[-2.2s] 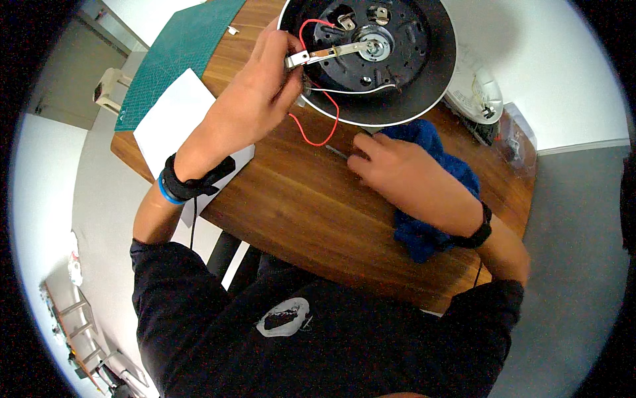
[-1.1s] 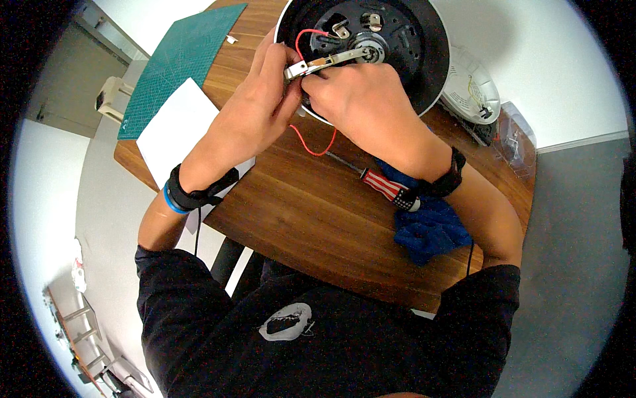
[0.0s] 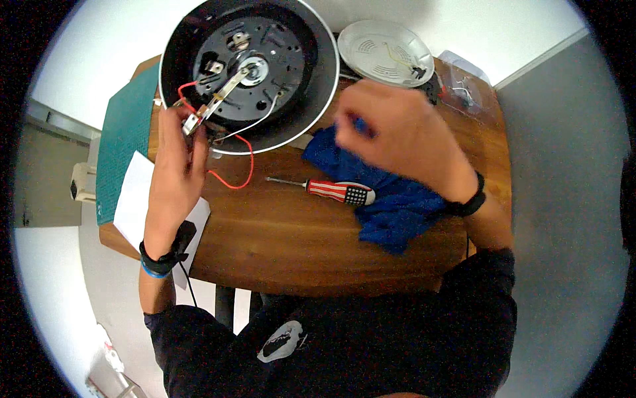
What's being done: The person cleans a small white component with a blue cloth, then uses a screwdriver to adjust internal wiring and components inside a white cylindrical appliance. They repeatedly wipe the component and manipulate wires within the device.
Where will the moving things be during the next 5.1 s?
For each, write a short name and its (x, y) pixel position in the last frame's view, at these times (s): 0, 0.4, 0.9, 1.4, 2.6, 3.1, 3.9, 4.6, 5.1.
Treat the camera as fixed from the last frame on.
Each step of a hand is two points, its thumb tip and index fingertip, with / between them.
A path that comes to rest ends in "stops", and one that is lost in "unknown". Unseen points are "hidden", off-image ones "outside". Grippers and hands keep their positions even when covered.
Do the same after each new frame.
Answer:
white rice cooker body: (248, 75) (246, 71) (259, 69) (261, 60) (237, 61) (226, 68) (212, 73) stops
white and blue control panel with wires: hidden hidden hidden hidden (226, 164) (225, 211) (303, 127) (323, 101) (336, 96)
metal switch lever assembly with red wire: (212, 103) (215, 99) (228, 99) (224, 124) (187, 94) stops
left hand: (200, 130)/(194, 109) (199, 126)/(193, 107) (215, 129)/(207, 107) (228, 143)/(220, 118) (224, 161)/(207, 157) (239, 195)/(217, 201) (285, 147)/(287, 109) (298, 164)/(314, 124) (309, 137)/(332, 117)
right hand: (343, 119)/(356, 109) (470, 72)/(477, 76) (415, 59)/(420, 52) (248, 125)/(230, 111) (267, 78)/(248, 63) (280, 64)/(268, 50) (323, 134)/(313, 116) (343, 111)/(339, 105) (366, 170)/(347, 141)

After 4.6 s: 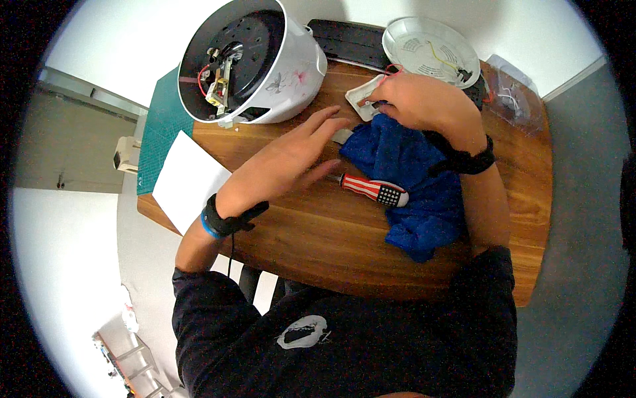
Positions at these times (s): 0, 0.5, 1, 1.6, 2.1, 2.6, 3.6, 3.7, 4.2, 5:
white and blue control panel with wires: (366, 98) (379, 93) (394, 100) (397, 83) (404, 66) (393, 50) (397, 59) (397, 59) (400, 58) (406, 58)
blue cloth: (409, 179) (419, 196) (455, 187) (430, 167) (445, 159) (447, 141) (436, 129) (436, 128) (432, 117) (438, 133)
left hand: (334, 159)/(352, 120) (350, 133)/(374, 114) (380, 110)/(384, 86) (386, 110)/(395, 73) (389, 94)/(404, 57) (389, 68)/(395, 27) (394, 82)/(402, 36) (395, 82)/(403, 36) (392, 85)/(404, 41) (397, 78)/(400, 37)
right hand: (385, 109)/(382, 102) (405, 172)/(387, 140) (481, 117)/(469, 84) (412, 128)/(401, 89) (430, 104)/(421, 68) (460, 79)/(436, 41) (431, 100)/(420, 59) (430, 98)/(421, 57) (429, 97)/(418, 54) (461, 92)/(450, 53)

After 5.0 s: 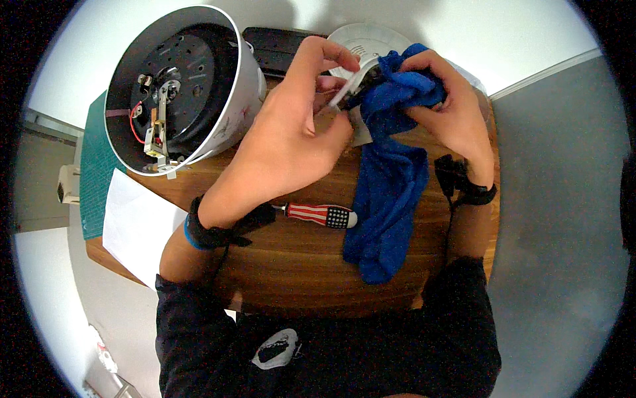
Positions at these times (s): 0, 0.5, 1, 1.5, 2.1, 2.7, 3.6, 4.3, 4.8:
white and blue control panel with wires: (356, 84) (344, 90) (351, 62) (366, 75) (352, 68) (358, 99) (369, 82) (348, 108) (333, 128)
blue cloth: (388, 164) (387, 161) (386, 159) (391, 154) (393, 145) (389, 156) (379, 183) (380, 184) (384, 180)
left hand: (344, 106)/(351, 60) (363, 122)/(364, 79) (370, 106)/(346, 21) (371, 118)/(362, 31) (363, 111)/(326, 16) (358, 127)/(349, 37) (339, 126)/(369, 44) (345, 134)/(376, 40) (362, 126)/(349, 17)
right hand: (408, 109)/(401, 71) (400, 115)/(382, 88) (393, 113)/(384, 76) (407, 81)/(418, 42) (438, 77)/(449, 43) (394, 106)/(395, 64) (368, 139)/(358, 107) (373, 139)/(360, 108) (390, 155)/(367, 135)

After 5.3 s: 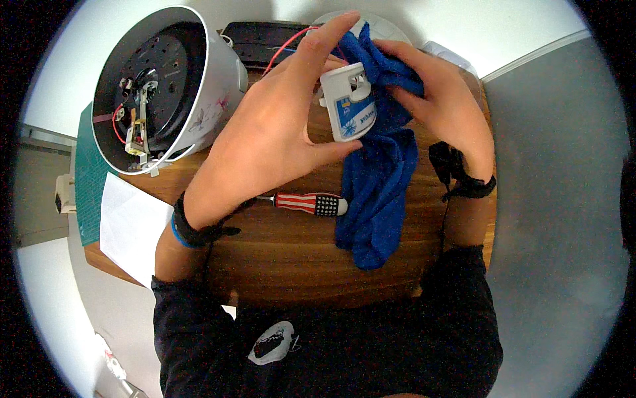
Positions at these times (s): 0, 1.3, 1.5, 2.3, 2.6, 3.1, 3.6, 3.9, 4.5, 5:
white and blue control panel with wires: (349, 101) (331, 55) (320, 47) (334, 59) (327, 75) (326, 80) (322, 83) (335, 71) (324, 79) (352, 101)
blue cloth: (381, 154) (380, 148) (379, 145) (380, 142) (376, 156) (374, 155) (375, 162) (375, 160) (376, 169) (379, 163)
left hand: (376, 147)/(344, 3) (352, 103)/(313, 3) (339, 88)/(300, 10) (322, 106)/(313, 19) (316, 118)/(323, 35) (308, 121)/(327, 42) (356, 133)/(352, 38) (340, 94)/(345, 35) (332, 103)/(331, 31) (349, 138)/(357, 49)
right hand: (394, 90)/(379, 46) (395, 93)/(381, 48) (399, 76)/(382, 35) (392, 63)/(401, 27) (365, 117)/(359, 73) (360, 106)/(353, 66) (367, 111)/(365, 71) (371, 107)/(371, 70) (359, 118)/(354, 82) (368, 83)/(368, 51)

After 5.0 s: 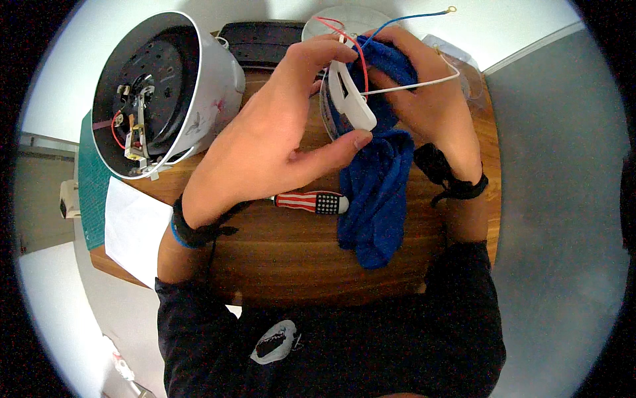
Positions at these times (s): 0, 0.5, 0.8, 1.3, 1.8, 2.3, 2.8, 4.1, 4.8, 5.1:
white rice cooker body: (168, 94) (168, 94) (168, 94) (168, 94) (168, 94) (168, 94) (168, 94) (187, 77) (233, 65) (255, 63)
white and blue control panel with wires: (346, 98) (335, 79) (335, 78) (322, 76) (325, 74) (342, 117) (376, 123) (396, 160) stops
blue cloth: (378, 159) (378, 156) (374, 162) (371, 167) (374, 171) (362, 198) stops
left hand: (345, 135)/(348, 44) (341, 115)/(326, 28) (342, 114)/(321, 33) (341, 101)/(304, 43) (340, 92)/(308, 44) (340, 141)/(334, 69) (325, 143)/(322, 87) (244, 146)/(242, 112) (155, 62)/(145, 24) (197, 100)/(200, 52)
right hand: (364, 78)/(362, 46) (363, 73)/(367, 46) (357, 90)/(355, 60) (350, 117)/(343, 83) (364, 108)/(366, 79) (346, 119)/(350, 83) (398, 110)/(382, 78) (219, 77)/(181, 65) (297, 77)/(235, 66) (309, 86)/(256, 66)

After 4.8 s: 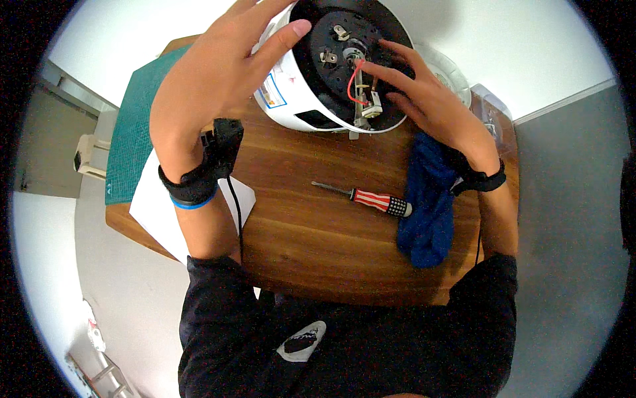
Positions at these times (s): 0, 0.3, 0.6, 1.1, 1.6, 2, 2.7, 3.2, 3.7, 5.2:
white rice cooker body: (336, 66) (356, 71) (359, 77) (354, 82) (374, 102) (364, 103) (366, 94) (382, 103) (375, 96) (358, 97)
metal switch lever assembly with red wire: (365, 98) (365, 98) (365, 98) (385, 116) (392, 129) (396, 126) (398, 119) (426, 123) (430, 119) (417, 114)
left hand: (321, 28)/outside (344, 78)/(342, 42) (349, 90)/(354, 52) (338, 95)/(350, 58) (351, 104)/(382, 77) (353, 111)/(380, 76) (352, 103)/(373, 67) (362, 114)/(389, 74) (369, 115)/(392, 74) (321, 87)/(323, 71)
right hand: (393, 94)/(358, 66) (400, 104)/(375, 73) (403, 112)/(384, 81) (393, 137)/(377, 111) (391, 154)/(381, 142) (398, 141)/(391, 131) (408, 119)/(392, 117) (411, 154)/(418, 115) (430, 144)/(426, 115) (418, 135)/(404, 101)

